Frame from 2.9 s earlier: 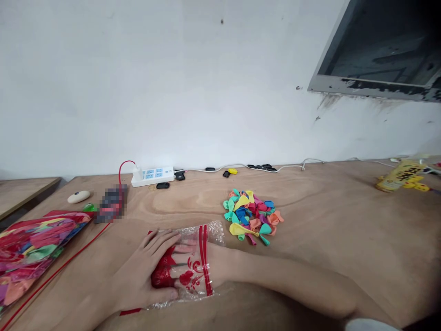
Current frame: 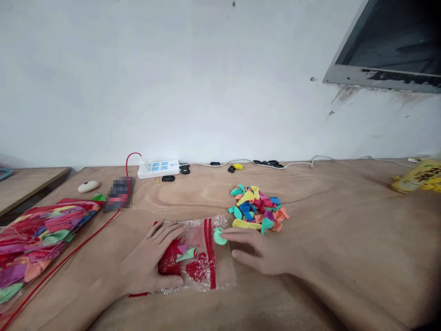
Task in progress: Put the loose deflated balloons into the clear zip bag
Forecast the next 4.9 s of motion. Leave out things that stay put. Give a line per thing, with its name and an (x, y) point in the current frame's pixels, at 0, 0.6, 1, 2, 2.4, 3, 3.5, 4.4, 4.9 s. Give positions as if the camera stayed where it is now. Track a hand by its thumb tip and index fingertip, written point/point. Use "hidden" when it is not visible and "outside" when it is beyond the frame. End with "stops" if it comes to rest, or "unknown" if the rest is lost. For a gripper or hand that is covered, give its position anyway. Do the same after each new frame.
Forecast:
mint green balloon: (220, 236) hidden hidden (183, 235) stops
blue balloon: (246, 210) (246, 210) (246, 210) (246, 210) (246, 210) (246, 210) (245, 209) (223, 222) (199, 236)
left hand: (181, 282)/(187, 230) (180, 284)/(188, 230) (180, 284)/(187, 230) (177, 280)/(184, 226) (177, 280)/(184, 227) (177, 279)/(185, 227) (176, 279)/(184, 227) (176, 278)/(184, 225) (177, 275)/(182, 221)

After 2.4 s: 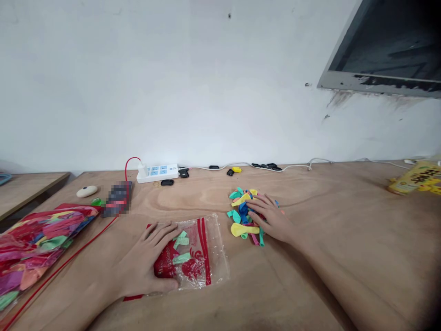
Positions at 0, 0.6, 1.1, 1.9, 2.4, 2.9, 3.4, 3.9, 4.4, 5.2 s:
blue balloon: (244, 212) (244, 212) (243, 213) (221, 226) (198, 241) (190, 244) (182, 246) stops
right hand: (250, 214)/(243, 206) (249, 215)/(243, 215) (246, 216)/(243, 214) (242, 233)/(229, 219) (209, 250)/(196, 244) (179, 263)/(170, 262) (231, 236)/(218, 226) (277, 213)/(262, 212) (267, 210)/(255, 199) (269, 217)/(253, 216)

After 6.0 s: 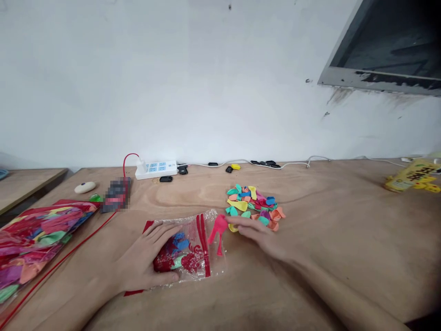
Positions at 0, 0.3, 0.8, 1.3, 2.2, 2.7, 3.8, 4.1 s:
bright pink balloon: (218, 230) (209, 237) (185, 236) stops
yellow balloon: (234, 227) (234, 227) (234, 227) (234, 227) (234, 227) (234, 227) (232, 224) (225, 219)
right hand: (240, 226)/(224, 218) (224, 251)/(208, 239) (179, 254)/(172, 253) (178, 267)/(166, 255) (264, 213)/(249, 216) (258, 210)/(243, 208) (243, 239)/(229, 238) (231, 258)/(218, 235)

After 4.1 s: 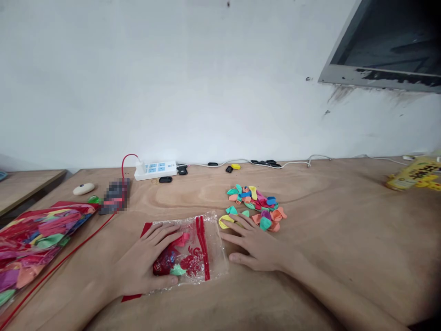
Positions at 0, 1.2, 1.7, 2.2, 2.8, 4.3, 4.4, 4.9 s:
yellow balloon: (225, 221) (214, 233) (190, 222) (186, 226) (181, 231) stops
peach balloon: hidden hidden hidden hidden hidden hidden (247, 198) (243, 190)
right hand: (231, 259)/(218, 236) (231, 248)/(215, 231) (190, 260)/(174, 248) (177, 268)/(166, 259) (255, 206)/(248, 208) (245, 206)/(239, 203) (244, 205)/(239, 199) (257, 195)/(247, 187)

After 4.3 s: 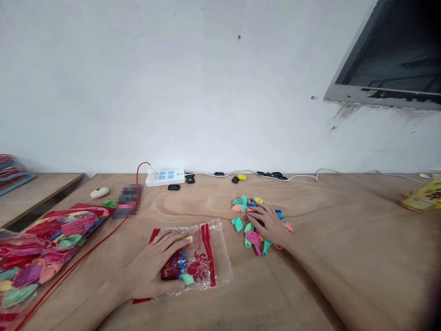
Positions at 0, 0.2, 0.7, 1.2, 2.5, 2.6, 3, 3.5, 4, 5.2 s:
peach balloon: hidden (252, 210) (250, 201) (219, 245) hidden hidden (185, 245) stops
left hand: (182, 286)/(192, 241) (182, 285)/(192, 241) (182, 286)/(192, 242) (183, 290)/(192, 241) (183, 282)/(185, 229) (183, 282)/(186, 230) stops
right hand: (250, 218)/(245, 214) (250, 217)/(245, 210) (263, 208)/(253, 199) (239, 246)/(223, 237) unknown

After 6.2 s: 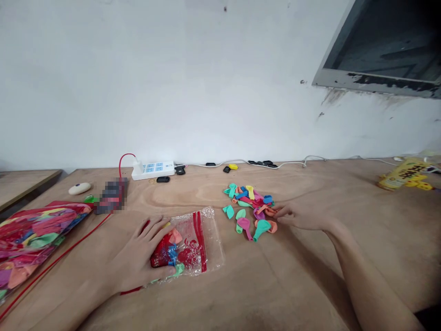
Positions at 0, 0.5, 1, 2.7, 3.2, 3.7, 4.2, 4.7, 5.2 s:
peach balloon: (271, 212) (271, 214) (263, 199) hidden (186, 230) hidden hidden hidden hidden

